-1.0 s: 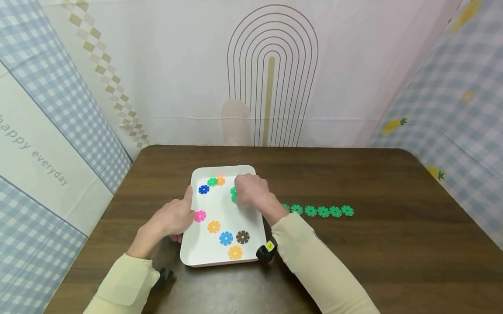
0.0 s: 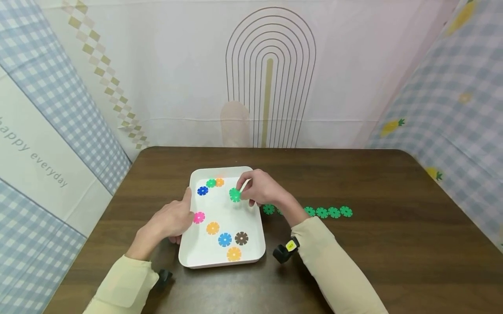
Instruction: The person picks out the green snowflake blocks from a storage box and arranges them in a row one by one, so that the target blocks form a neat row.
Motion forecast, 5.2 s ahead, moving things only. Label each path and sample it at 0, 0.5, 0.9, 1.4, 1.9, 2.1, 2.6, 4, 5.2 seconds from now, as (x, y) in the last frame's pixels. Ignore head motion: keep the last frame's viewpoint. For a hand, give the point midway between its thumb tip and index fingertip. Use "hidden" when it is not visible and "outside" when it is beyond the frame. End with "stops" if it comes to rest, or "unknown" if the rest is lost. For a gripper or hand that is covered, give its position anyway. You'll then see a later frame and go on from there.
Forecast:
green snowflake block: (235, 195) (251, 189) (273, 188) (300, 191) (324, 193) (334, 196) (353, 204) (359, 210) (358, 212)
right hand: (242, 195) (256, 188) (280, 188) (307, 189) (330, 192) (340, 194) (359, 201) (364, 209) (277, 170)

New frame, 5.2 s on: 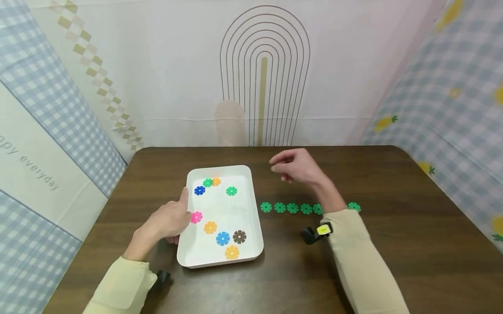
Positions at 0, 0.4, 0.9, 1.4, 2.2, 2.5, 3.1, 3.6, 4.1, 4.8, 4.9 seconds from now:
green snowflake block: (232, 191) (232, 191) (232, 191) (230, 191) (228, 192) (227, 194) (223, 190) (257, 178) (300, 181) (340, 191) (343, 192)
right hand: (274, 168) (240, 178) (235, 190) (234, 190) (232, 191) (232, 192) (226, 190) (260, 177) (305, 180) (345, 190) (348, 191)

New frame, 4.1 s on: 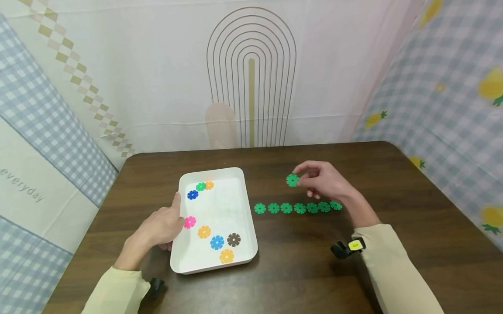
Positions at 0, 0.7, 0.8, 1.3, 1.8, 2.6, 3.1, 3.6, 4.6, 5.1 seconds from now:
green snowflake block: (292, 181) (333, 189) (336, 190) (347, 194) (359, 200) stops
right hand: (298, 179) (337, 187) (341, 188) (351, 193) (362, 199) (356, 181) (275, 159) (214, 171) (201, 188) (201, 189)

